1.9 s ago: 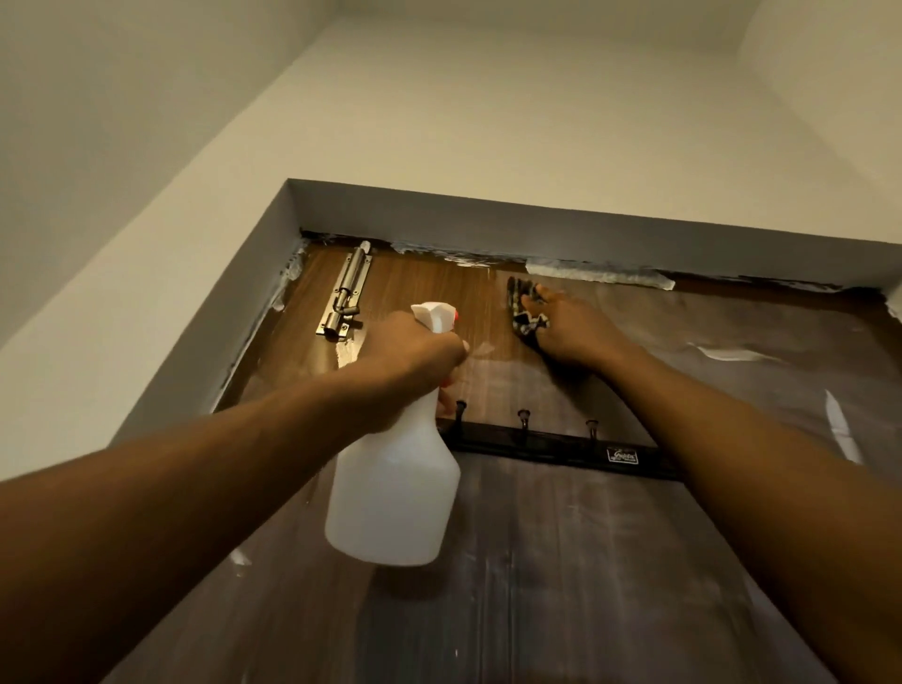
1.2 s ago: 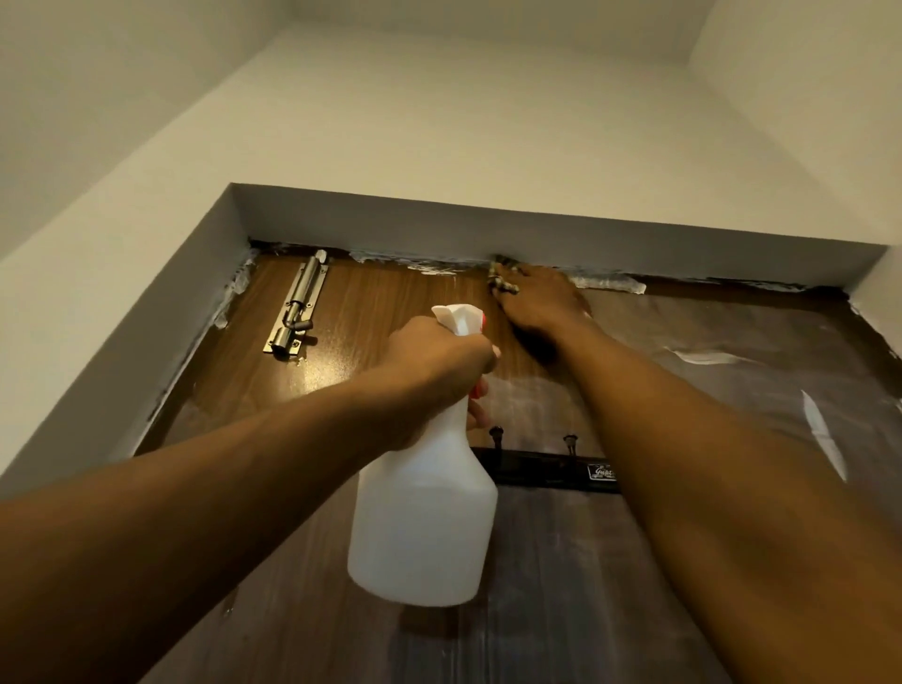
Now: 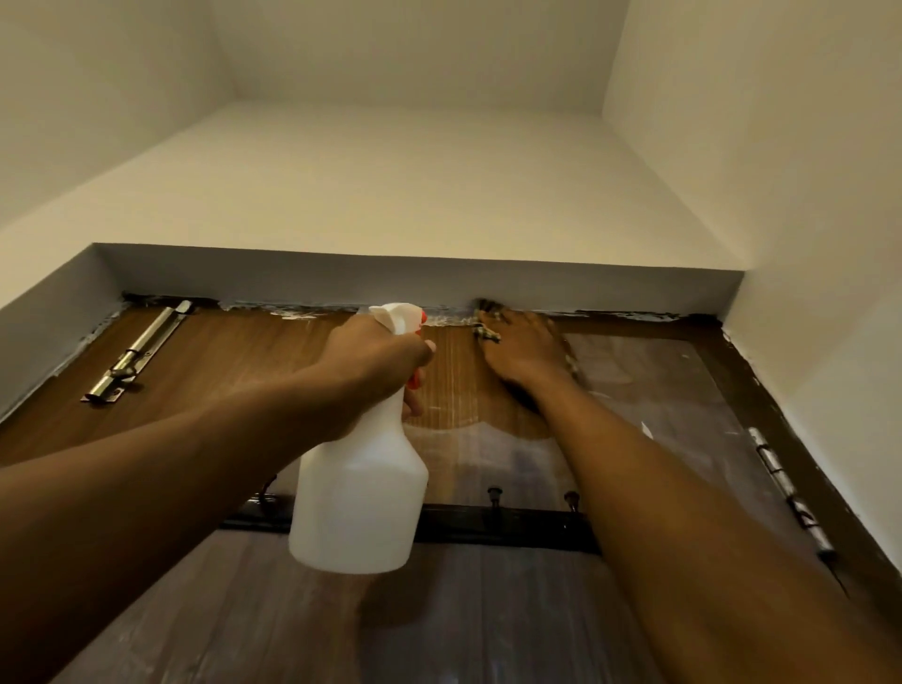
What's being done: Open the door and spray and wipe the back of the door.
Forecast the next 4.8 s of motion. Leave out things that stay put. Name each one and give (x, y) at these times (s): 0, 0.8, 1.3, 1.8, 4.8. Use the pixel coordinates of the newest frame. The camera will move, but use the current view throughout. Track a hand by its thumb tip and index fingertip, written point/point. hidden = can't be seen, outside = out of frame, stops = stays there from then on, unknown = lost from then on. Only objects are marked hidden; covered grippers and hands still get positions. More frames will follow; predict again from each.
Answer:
white spray bottle with red nozzle: (366, 454) (475, 467) (524, 526) outside hidden
checkered cloth: (507, 331) (573, 370) (619, 368) (696, 468) (244, 450)
left hand: (432, 345)/(414, 352) (537, 357)/(515, 363) (581, 397)/(548, 389) (665, 525)/(594, 503) unknown
right hand: (484, 333)/(482, 309) (561, 383)/(553, 350) (610, 381)/(609, 347) (681, 491)/(678, 438) (284, 457)/(229, 452)

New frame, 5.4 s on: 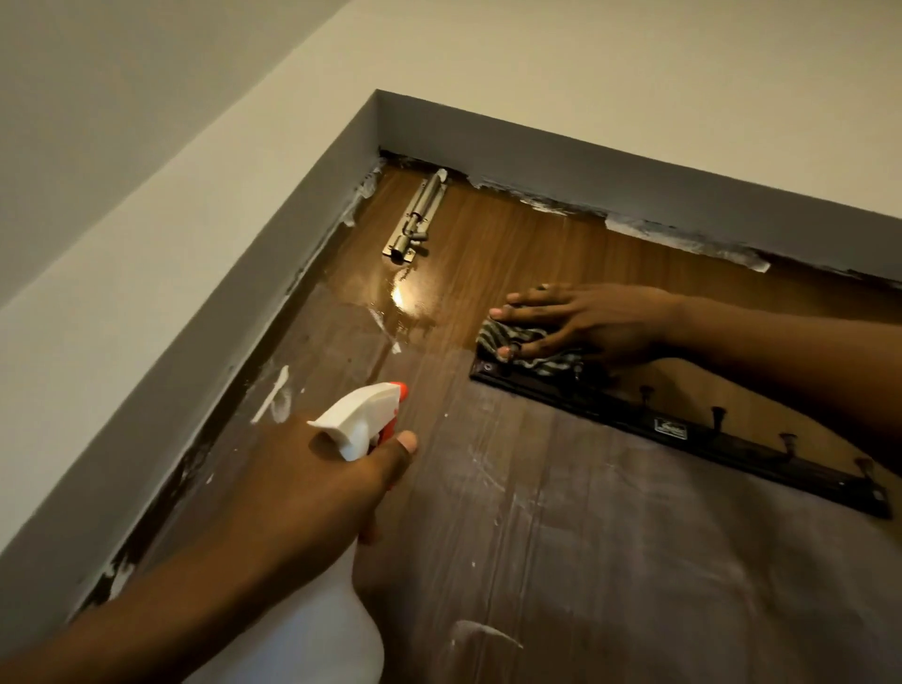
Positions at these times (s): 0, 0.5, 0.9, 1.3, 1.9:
white spray bottle with red nozzle: (317, 585) (476, 645) outside outside (238, 630)
checkered cloth: (633, 366) (714, 389) outside outside (482, 393)
left hand: (410, 422)/(384, 409) (571, 468)/(534, 460) (847, 568)/(766, 493) (744, 538)/(665, 466) (348, 445)/(317, 423)

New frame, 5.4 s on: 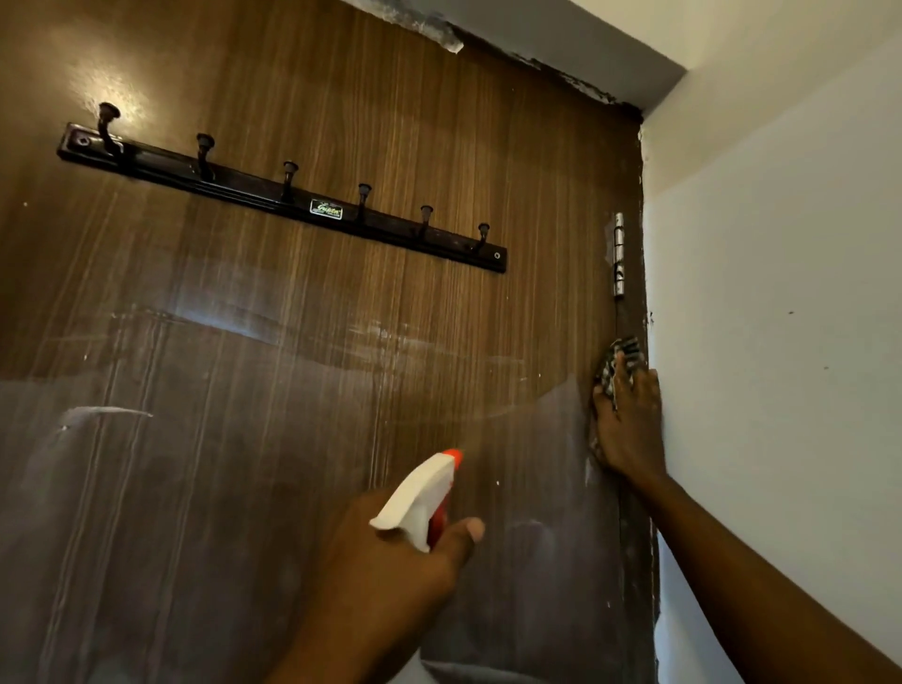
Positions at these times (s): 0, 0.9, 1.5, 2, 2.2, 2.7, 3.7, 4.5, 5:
white spray bottle with red nozzle: (402, 606) (321, 611) outside outside outside outside outside outside outside
checkered cloth: (620, 374) (441, 322) (279, 335) (187, 301) (182, 366) (66, 384) outside outside (92, 436)
left hand: (462, 497)/(412, 442) (378, 443)/(358, 438) (67, 483)/(35, 447) outside outside outside outside outside outside
right hand: (597, 388)/(625, 356) (405, 353)/(403, 302) (235, 365)/(231, 304) (127, 329)/(143, 263) (130, 407)/(136, 348) (8, 438)/outside outside outside (16, 473)/(38, 388)

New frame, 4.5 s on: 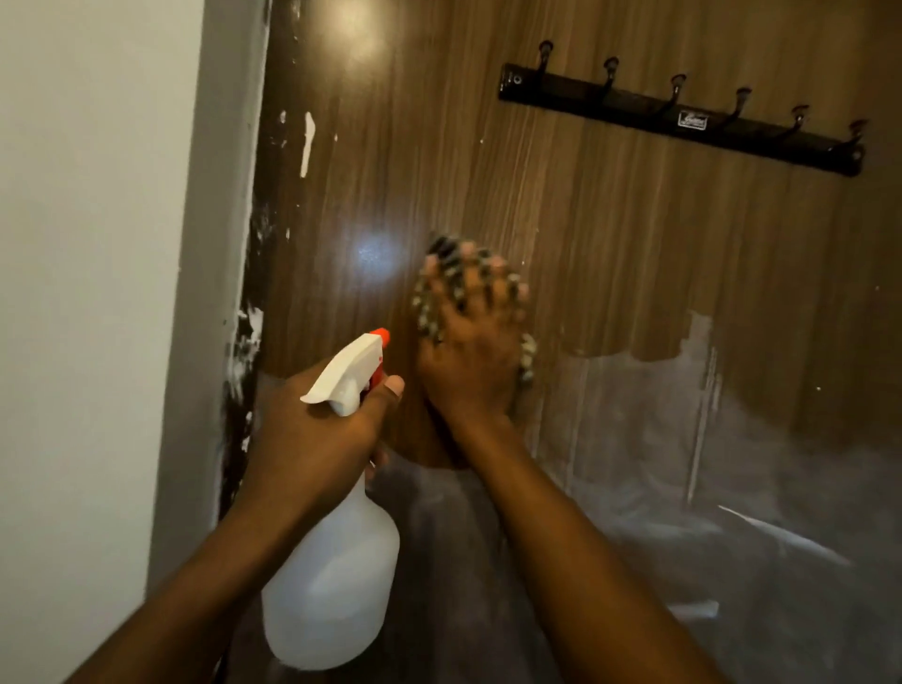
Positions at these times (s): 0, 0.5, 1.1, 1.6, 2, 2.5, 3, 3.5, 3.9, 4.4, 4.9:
white spray bottle with red nozzle: (341, 508) (447, 511) (606, 486) (616, 499) (728, 509) (899, 560) outside outside outside outside outside
checkered cloth: (468, 299) (545, 306) (628, 343) (684, 392) (780, 366) outside outside (879, 526) (859, 535) (778, 531) (726, 553)
left hand: (406, 376)/(371, 339) (498, 392)/(461, 359) (642, 381)/(611, 356) (664, 397)/(619, 363) (790, 410)/(714, 368) outside/(843, 421) outside/(882, 468) outside/(858, 539) (901, 581)/(833, 545) (798, 568)/(750, 536) (692, 564)/(645, 533)
right hand: (429, 318)/(440, 259) (503, 327)/(511, 269) (595, 359)/(595, 313) (654, 410)/(652, 364) (741, 381)/(756, 330) outside (894, 411)/outside (844, 541)/(844, 496) (811, 555)/(828, 505) (740, 552)/(748, 508) (694, 568)/(691, 526)

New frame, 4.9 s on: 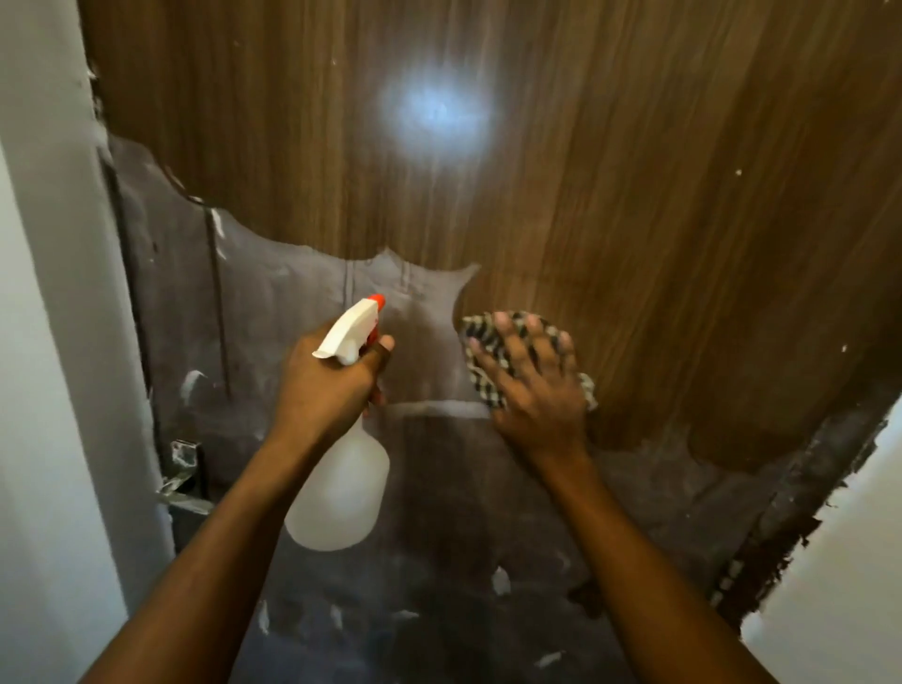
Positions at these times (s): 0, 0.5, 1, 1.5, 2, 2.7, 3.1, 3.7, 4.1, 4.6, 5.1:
white spray bottle with red nozzle: (347, 430) (244, 411) (172, 395) (94, 397) (31, 412) outside outside outside (56, 415) (129, 455) (209, 481)
checkered cloth: (519, 361) (446, 344) (374, 306) (292, 300) (204, 245) (142, 258) (131, 240) (164, 284) (310, 340) (372, 398) (444, 411)
left hand: (388, 333)/(371, 309) (286, 316)/(271, 303) (215, 303)/(206, 286) (135, 294)/(128, 282) (73, 308)/(59, 292) outside outside outside (109, 333)/(107, 324) (183, 381)/(187, 365) (263, 406)/(266, 394)
right hand: (484, 372)/(485, 330) (410, 358)/(411, 315) (332, 324)/(345, 274) (256, 319)/(254, 270) (178, 258)/(162, 209) (117, 289)/(94, 243) (97, 258)/(89, 207) (137, 288)/(126, 242) (294, 348)/(310, 309) (345, 401)/(384, 372) (413, 402)/(465, 390)

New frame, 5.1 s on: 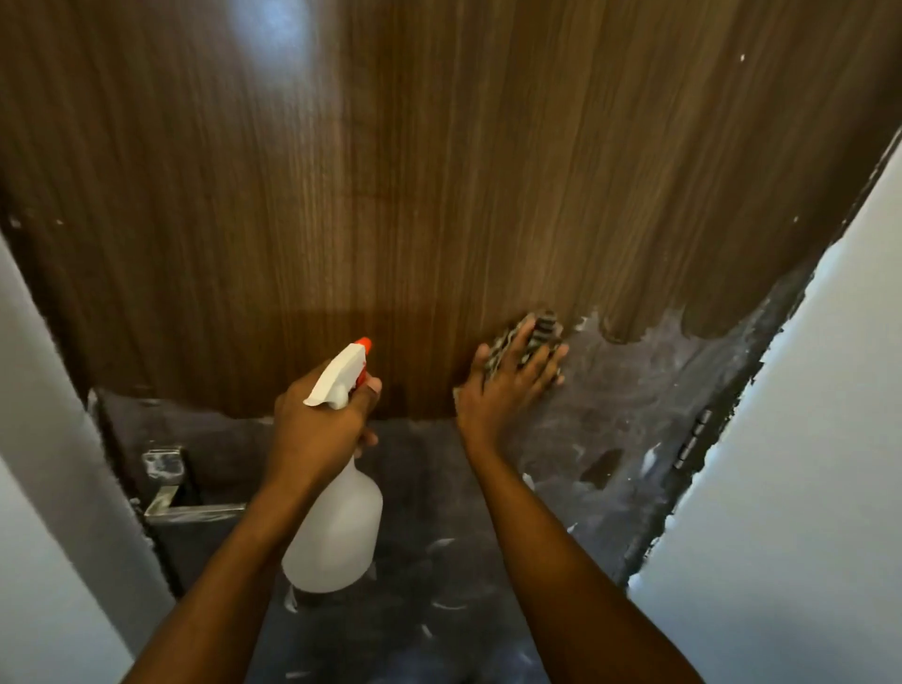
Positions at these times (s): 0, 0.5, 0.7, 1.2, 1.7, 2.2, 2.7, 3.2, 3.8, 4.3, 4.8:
white spray bottle with red nozzle: (337, 472) (436, 459) (463, 477) (477, 490) (571, 465) (625, 468) (653, 521) (611, 525) (568, 598) (497, 616) (417, 634)
checkered cloth: (520, 348) (580, 361) (610, 345) (568, 368) (646, 356) (697, 336) (683, 393) (635, 403) (589, 457) (504, 453) (433, 436)
left hand: (376, 378)/(357, 367) (477, 380)/(452, 361) (520, 403)/(479, 378) (522, 412)/(505, 400) (609, 395)/(579, 381) (665, 407)/(623, 377) (674, 461)/(656, 444) (626, 457)/(598, 438) (589, 523)/(537, 506) (513, 531)/(469, 521) (438, 541)/(395, 515)
right hand: (487, 347)/(533, 325) (564, 352)/(606, 343) (591, 340)/(631, 326) (538, 376)/(583, 345) (621, 361)/(657, 334) (672, 347)/(700, 321) (656, 413)/(684, 380) (609, 431)/(614, 388) (569, 478)/(565, 451) (491, 473)/(477, 449) (417, 456)/(401, 426)

